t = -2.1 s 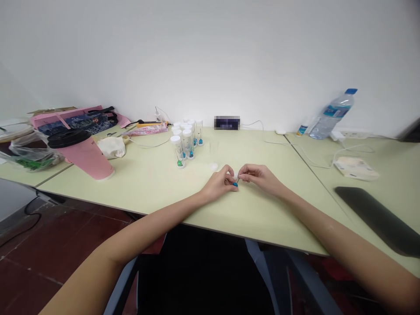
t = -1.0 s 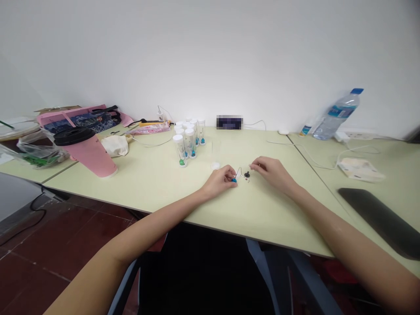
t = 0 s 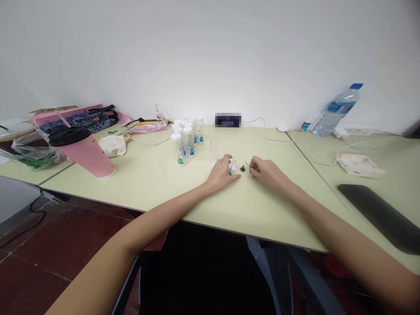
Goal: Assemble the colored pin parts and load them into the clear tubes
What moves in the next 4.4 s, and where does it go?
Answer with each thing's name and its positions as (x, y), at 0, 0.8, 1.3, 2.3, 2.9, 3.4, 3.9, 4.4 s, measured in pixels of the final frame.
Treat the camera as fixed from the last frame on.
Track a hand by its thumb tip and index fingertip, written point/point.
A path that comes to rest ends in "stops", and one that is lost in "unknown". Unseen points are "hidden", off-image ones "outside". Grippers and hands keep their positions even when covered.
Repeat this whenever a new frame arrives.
thin pale applicator stick: (248, 165) (242, 169) (242, 169) (241, 168) (240, 170) (241, 169) (238, 174) (239, 169)
left hand: (240, 176)/(234, 160) (240, 178)/(240, 164) (239, 178)/(240, 164) (238, 177)/(238, 164) (239, 177)/(239, 164) (237, 178)/(236, 163) (229, 178)/(229, 173) (231, 171)/(228, 167)
right hand: (254, 169)/(252, 171) (246, 168)/(242, 172) (245, 168)/(242, 172) (246, 168)/(243, 173) (244, 171)/(242, 174) (242, 170)/(244, 172) (240, 169)/(243, 172) (240, 167)/(244, 170)

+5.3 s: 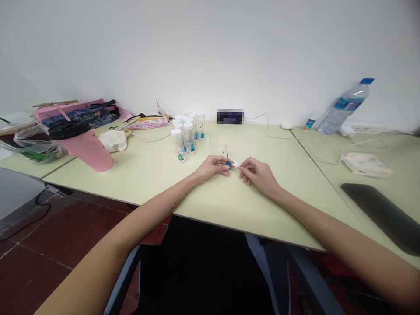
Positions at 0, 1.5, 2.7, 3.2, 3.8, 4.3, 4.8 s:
right hand: (240, 167)/(242, 170) (236, 171)/(241, 175) (240, 173)/(241, 172) (240, 166)/(241, 172) (243, 167)/(249, 178) stops

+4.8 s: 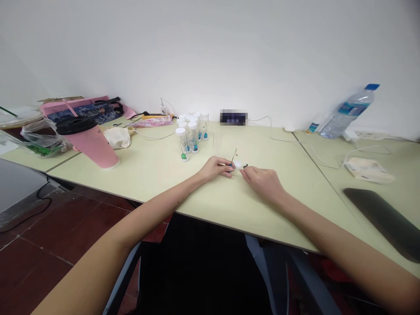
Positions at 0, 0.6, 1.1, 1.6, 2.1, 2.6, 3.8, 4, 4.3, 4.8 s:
right hand: (243, 171)/(249, 179) (243, 168)/(241, 165) (246, 170)/(239, 172) (240, 168)/(239, 175) (245, 168)/(240, 170) (248, 170)/(240, 171) (243, 170)/(240, 175) (239, 170)/(239, 176) (241, 172)/(236, 169) (242, 171)/(239, 172)

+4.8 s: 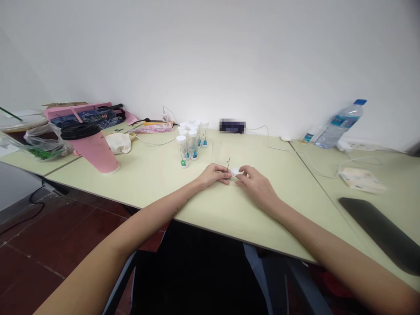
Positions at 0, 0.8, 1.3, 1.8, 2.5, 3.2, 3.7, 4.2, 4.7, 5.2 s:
thin pale applicator stick: (235, 177) (235, 175) (235, 176) (235, 176) (234, 174) (235, 176) (234, 176) (233, 177) (238, 174) (246, 166)
right hand: (240, 179)/(237, 179) (241, 176)/(237, 179) (238, 177)/(237, 176) (241, 176)/(237, 179) (239, 178)/(235, 175) (240, 177)/(237, 184) (237, 176)/(236, 182) (235, 179)/(235, 185) (243, 172)/(241, 178) (250, 167)/(245, 172)

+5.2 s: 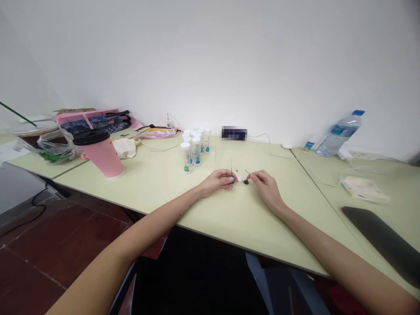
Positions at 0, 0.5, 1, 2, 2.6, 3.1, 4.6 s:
blue pin part with bent wire: (232, 183) (234, 182) (235, 180) (235, 187) (235, 195) (238, 193) (235, 183)
thin pale applicator stick: (248, 173) (249, 175) (242, 181) (248, 176) (231, 147) hidden hidden
left hand: (235, 179)/(237, 179) (235, 182)/(234, 179) (233, 182)/(232, 177) (236, 187)/(235, 182) (237, 191)/(237, 188) (238, 195)/(240, 190) (234, 186)/(234, 181)
right hand: (252, 174)/(247, 178) (249, 174)/(247, 180) (245, 178)/(244, 179) (248, 176)/(247, 180) (233, 146)/(234, 146) (244, 148)/(239, 150) (247, 173)/(247, 175)

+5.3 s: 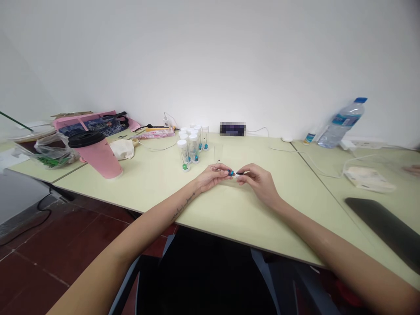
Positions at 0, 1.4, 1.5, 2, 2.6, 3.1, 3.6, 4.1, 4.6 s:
left hand: (228, 173)/(229, 170) (228, 175)/(229, 171) (228, 175)/(229, 171) (229, 176)/(229, 172) (230, 178)/(229, 173) (231, 181)/(229, 176) (231, 183)/(230, 177) (229, 176)/(228, 171) (229, 179)/(228, 174)
right hand: (239, 176)/(240, 175) (240, 176)/(238, 174) (240, 176)/(238, 174) (239, 178)/(237, 176) (239, 179)/(238, 176) (238, 178)/(237, 174) (239, 172)/(237, 174) (245, 169)/(236, 174) (238, 176)/(235, 184)

